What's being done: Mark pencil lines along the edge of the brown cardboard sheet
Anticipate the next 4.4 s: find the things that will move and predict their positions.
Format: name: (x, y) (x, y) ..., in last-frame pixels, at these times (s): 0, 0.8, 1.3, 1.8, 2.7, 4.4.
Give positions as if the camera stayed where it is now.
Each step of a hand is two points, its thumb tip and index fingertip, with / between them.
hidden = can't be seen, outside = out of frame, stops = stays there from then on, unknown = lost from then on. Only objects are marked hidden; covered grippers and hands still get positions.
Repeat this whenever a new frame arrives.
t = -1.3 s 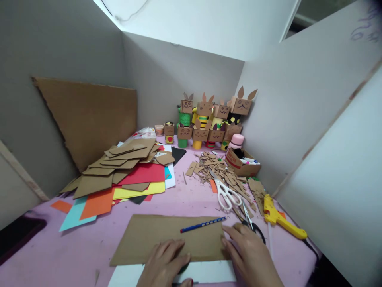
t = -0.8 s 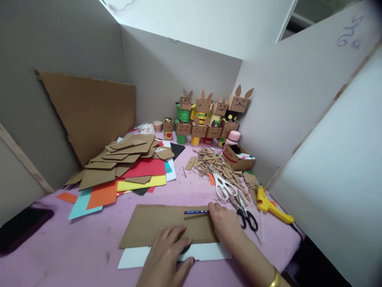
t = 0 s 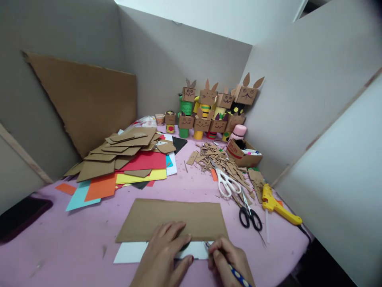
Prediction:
blue patterned pencil: (231, 269) (225, 267) (225, 267) (225, 267) (224, 266) (243, 255)
right hand: (212, 247)/(210, 255) (212, 247)/(207, 259) (213, 248)/(206, 258) (212, 246)/(206, 257) (211, 247)/(207, 259) (232, 255)/(234, 239)

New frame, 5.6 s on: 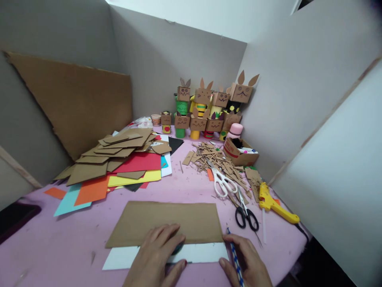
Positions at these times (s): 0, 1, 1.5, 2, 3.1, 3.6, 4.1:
blue patterned pencil: (235, 258) (236, 257) (235, 258) (234, 258) (232, 261) (226, 261) (224, 261)
brown rectangular cardboard sheet: (169, 222) (170, 224) (170, 224) (169, 223) (181, 232) stops
white strip ruler: (166, 255) (159, 272) (128, 269) hidden (155, 272) stops
left hand: (181, 258)/(185, 238) (174, 270)/(182, 272) (135, 275)/(147, 275) unknown

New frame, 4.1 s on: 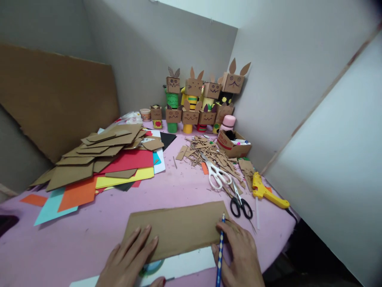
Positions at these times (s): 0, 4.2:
left hand: (155, 278)/(157, 239) (159, 279)/(164, 244)

